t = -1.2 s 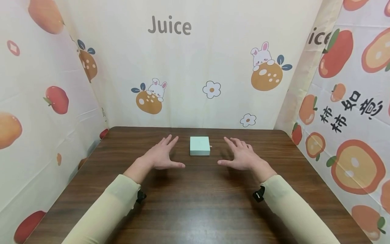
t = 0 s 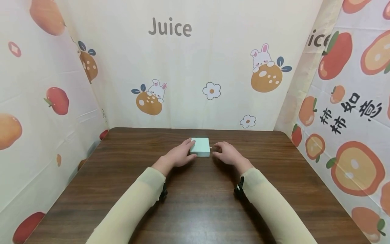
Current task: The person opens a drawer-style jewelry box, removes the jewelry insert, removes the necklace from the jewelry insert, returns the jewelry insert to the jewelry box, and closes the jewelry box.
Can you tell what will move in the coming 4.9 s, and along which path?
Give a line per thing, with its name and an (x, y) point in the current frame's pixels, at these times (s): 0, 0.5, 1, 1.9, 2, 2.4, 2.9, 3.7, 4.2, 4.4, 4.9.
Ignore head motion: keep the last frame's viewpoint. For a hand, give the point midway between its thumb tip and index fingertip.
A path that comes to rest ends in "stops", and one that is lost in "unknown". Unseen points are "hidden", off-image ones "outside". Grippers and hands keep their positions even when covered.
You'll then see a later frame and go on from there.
right hand: (214, 150) (211, 147) (211, 147) (212, 148) (211, 148) (212, 148) (214, 148) (219, 148) (222, 148) stops

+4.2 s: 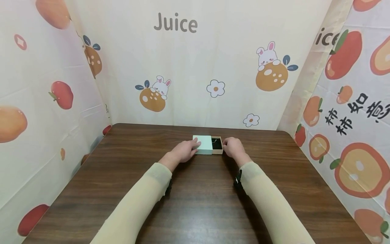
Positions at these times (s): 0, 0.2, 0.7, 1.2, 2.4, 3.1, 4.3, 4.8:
right hand: (224, 147) (225, 147) (227, 147) (229, 147) (231, 147) (225, 141) (227, 139) (230, 137)

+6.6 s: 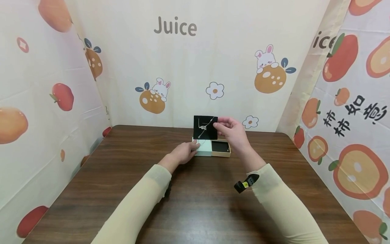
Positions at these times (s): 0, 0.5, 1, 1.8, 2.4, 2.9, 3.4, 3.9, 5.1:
black jewelry insert: (205, 127) (206, 127) (205, 128) (206, 129) (207, 129) (207, 129) (204, 130) (204, 131) (203, 139)
silver necklace: (204, 127) (204, 129) (204, 129) (205, 129) (204, 129) (204, 126) (202, 118) (202, 110) (182, 85)
left hand: (198, 148) (199, 148) (197, 147) (195, 125) (204, 131) (202, 127) (201, 113) (200, 104) (182, 72)
right hand: (215, 122) (215, 122) (215, 122) (215, 123) (215, 123) (215, 123) (213, 124) (213, 125) (212, 134)

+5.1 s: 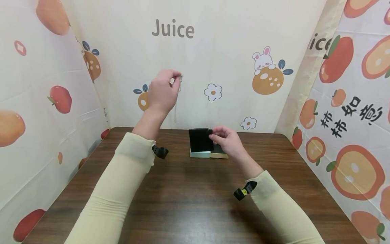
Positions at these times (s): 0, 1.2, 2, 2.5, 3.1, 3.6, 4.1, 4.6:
black jewelry insert: (201, 140) (206, 134) stops
silver necklace: (180, 87) (179, 107) (164, 136) (163, 156) (164, 159) (160, 158) stops
left hand: (179, 74) (176, 98) (161, 128) (158, 146) (158, 157) (157, 156) (167, 144) (175, 144)
right hand: (210, 135) (216, 129) (216, 131) (217, 130) stops

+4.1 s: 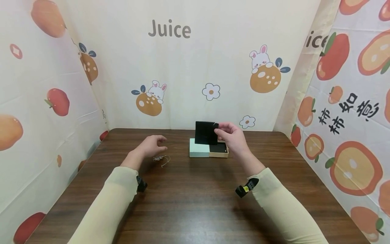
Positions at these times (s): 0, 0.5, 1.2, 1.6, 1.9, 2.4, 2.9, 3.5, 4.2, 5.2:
black jewelry insert: (207, 133) (207, 133) (207, 133) (207, 132) (207, 132) (209, 131) (214, 132) (218, 139) (217, 144) (216, 147)
left hand: (166, 144) (174, 144) (192, 148) stops
right hand: (217, 128) (217, 128) (216, 128) (217, 127) (217, 127) (219, 126) (223, 127) (227, 134) (226, 140) (221, 145)

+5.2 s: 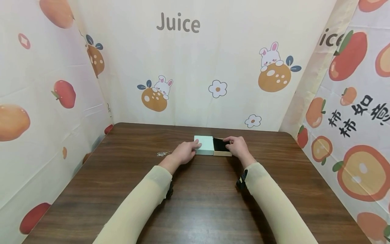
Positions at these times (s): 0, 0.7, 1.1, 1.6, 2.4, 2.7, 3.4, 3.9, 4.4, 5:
right hand: (226, 143) (232, 141) (233, 148) (234, 148) (234, 147) (233, 148) (231, 149) (230, 150) (229, 150) (226, 149)

